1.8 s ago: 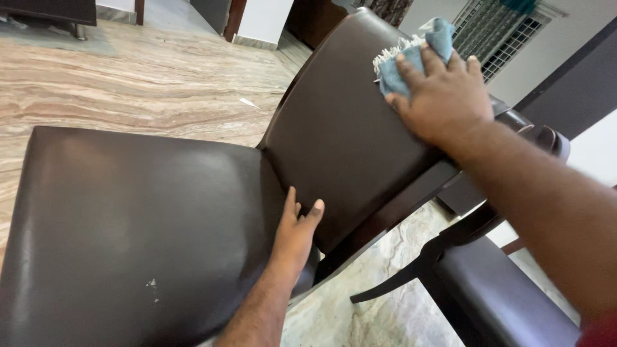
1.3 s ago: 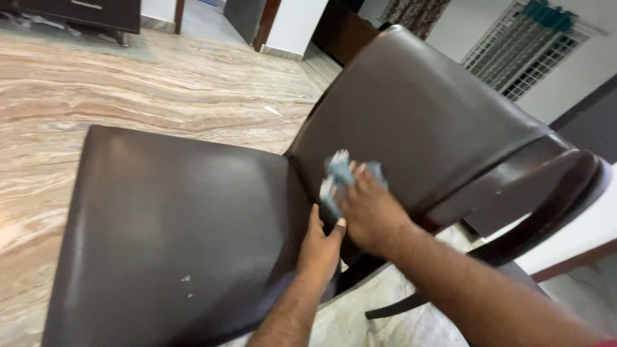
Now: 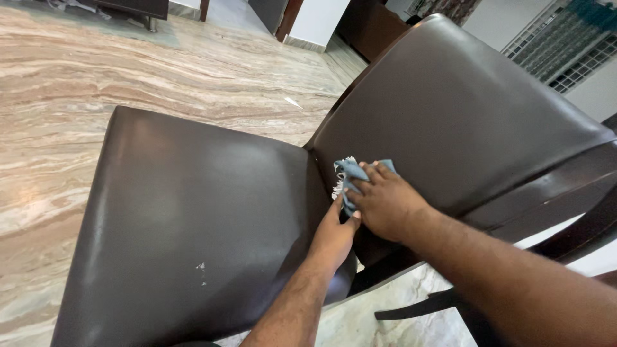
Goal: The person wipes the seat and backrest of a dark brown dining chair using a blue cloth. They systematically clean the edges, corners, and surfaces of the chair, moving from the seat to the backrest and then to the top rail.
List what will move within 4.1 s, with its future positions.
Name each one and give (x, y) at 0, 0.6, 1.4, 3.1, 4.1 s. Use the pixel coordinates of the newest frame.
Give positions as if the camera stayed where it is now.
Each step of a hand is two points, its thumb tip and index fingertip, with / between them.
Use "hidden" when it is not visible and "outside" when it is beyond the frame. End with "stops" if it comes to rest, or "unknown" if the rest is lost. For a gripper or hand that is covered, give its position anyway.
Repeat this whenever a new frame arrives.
blue cloth with white fringe: (355, 177) (429, 55) (343, 194) (345, 98) (393, 88)
left hand: (360, 214)/(343, 194) (374, 227)/(356, 178) (329, 205)/(329, 191) (223, 165)/(259, 143) (355, 174)/(341, 141)
right hand: (355, 214)/(347, 187) (409, 87)/(411, 52) (350, 237)/(335, 210) (354, 132)/(343, 104) (363, 158)/(348, 132)

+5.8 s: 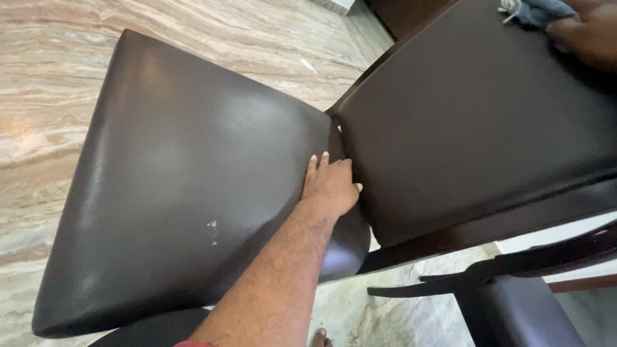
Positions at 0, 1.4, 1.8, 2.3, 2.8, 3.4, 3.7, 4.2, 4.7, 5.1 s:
blue cloth with white fringe: hidden (548, 184) (607, 163) (409, 173) (507, 77) (424, 141) (476, 75) (434, 105) (459, 54) (451, 49)
left hand: (363, 187)/(349, 162) (409, 203)/(380, 168) (406, 206)/(379, 169) (381, 164)/(368, 158) (386, 167)/(368, 152) (379, 165)/(363, 150) (382, 164)/(368, 146) (369, 150)/(363, 147) (366, 147)/(361, 140) (358, 142)/(355, 140)

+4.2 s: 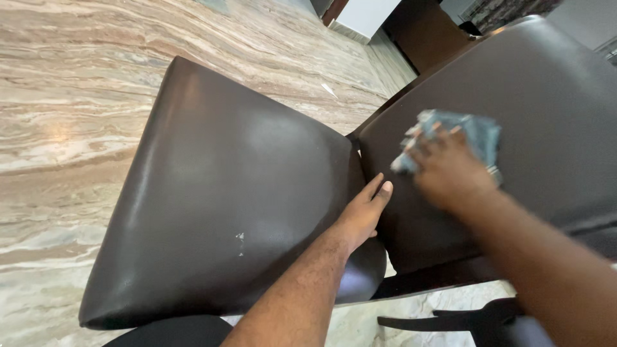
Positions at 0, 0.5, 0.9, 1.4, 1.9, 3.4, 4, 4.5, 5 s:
blue cloth with white fringe: (455, 140) (480, 92) (472, 87) (384, 155) (390, 124) (402, 189) (509, 166) (585, 98) (424, 146)
left hand: (389, 182)/(382, 176) (386, 178)/(380, 170) (378, 173)/(374, 169) (361, 170)/(352, 167) (351, 166)/(358, 178) (344, 165)/(357, 177) (401, 213)/(389, 188) (395, 205)/(380, 186) (386, 202)/(374, 193)
right hand: (418, 172)/(412, 148) (434, 132)/(440, 93) (432, 101)/(435, 73) (367, 185)/(355, 150) (365, 143)/(359, 118) (376, 228)/(369, 196) (468, 210)/(457, 159) (517, 147)/(516, 111) (399, 183)/(389, 151)

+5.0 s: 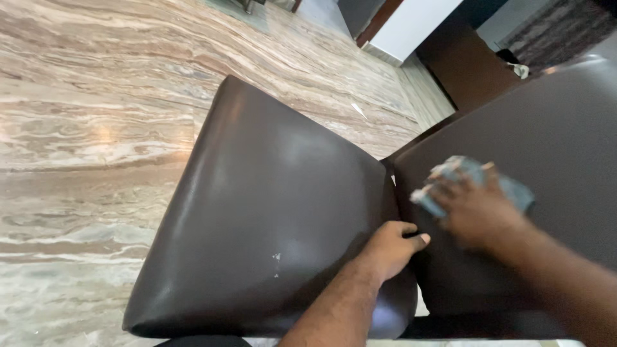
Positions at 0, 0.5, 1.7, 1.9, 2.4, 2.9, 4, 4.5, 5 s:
blue cloth with white fringe: (468, 183) (540, 76) (575, 80) outside outside outside outside outside outside
dark brown dining chair: (390, 204) (390, 204) (390, 204) (390, 204) (390, 204) (390, 204) (390, 204) (402, 252) (405, 260)
left hand: (428, 237)/(412, 226) (416, 226)/(412, 223) (423, 224)/(420, 225) (428, 227)/(424, 229) (439, 243)/(430, 231) (495, 283)/(489, 239) outside outside outside
right hand: (440, 218)/(430, 185) (511, 116)/(521, 85) (569, 97)/(577, 84) outside outside outside outside outside outside

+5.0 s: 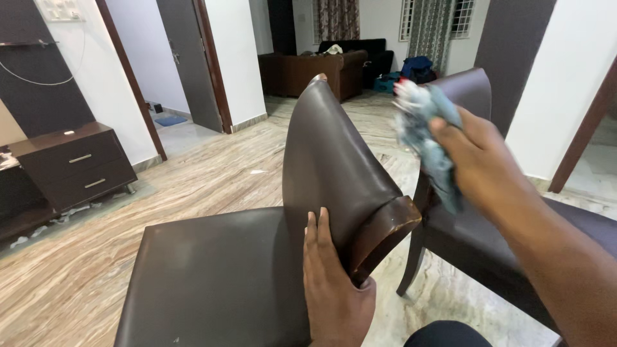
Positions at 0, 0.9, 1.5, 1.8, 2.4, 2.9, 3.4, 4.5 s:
blue cloth with white fringe: (429, 135) (311, 127) (326, 135) (339, 131) (352, 129) (360, 139) (387, 129) (410, 132)
dark brown dining chair: (294, 246) (285, 242) (290, 240) (305, 235) (332, 230) (346, 231) (363, 226) (376, 228)
left hand: (361, 273)/(320, 210) (368, 225)/(341, 157) (337, 231)/(321, 167) (315, 234)/(314, 162) (305, 220)/(314, 155) (301, 212)/(319, 154) (324, 200)/(346, 143) (350, 198)/(364, 145)
right hand: (425, 130)/(409, 134) (317, 129)/(312, 127) (326, 134)/(320, 129) (338, 127)/(331, 127) (349, 128)/(346, 126) (356, 141)/(358, 128) (382, 134)/(383, 123) (406, 137)/(404, 127)

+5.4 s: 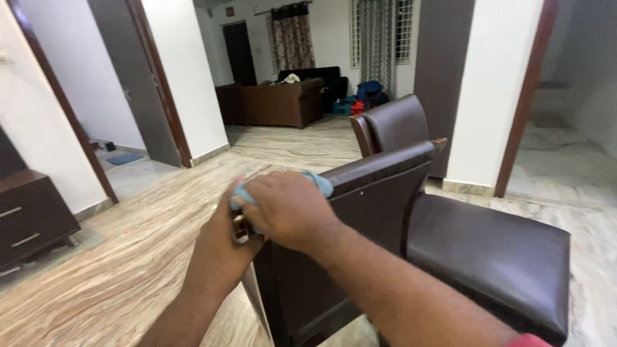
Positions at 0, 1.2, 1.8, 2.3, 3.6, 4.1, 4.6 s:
blue cloth with white fringe: (275, 188) (231, 177) (288, 166) (320, 151) (362, 144) (294, 162) (300, 165)
dark brown dining chair: (337, 255) (321, 259) (306, 257) (303, 252) (301, 237) (300, 239) (298, 241)
left hand: (266, 235)/(241, 182) (234, 238)/(221, 207) (226, 238)/(216, 215) (224, 236)/(217, 214) (216, 183)/(224, 182) (199, 190)/(215, 183) (198, 192)/(215, 184)
right hand: (240, 200)/(253, 198) (237, 183)/(251, 178) (293, 173)/(304, 173) (328, 148)/(331, 163) (354, 145)/(358, 149) (274, 165)/(284, 170) (293, 173)/(299, 166)

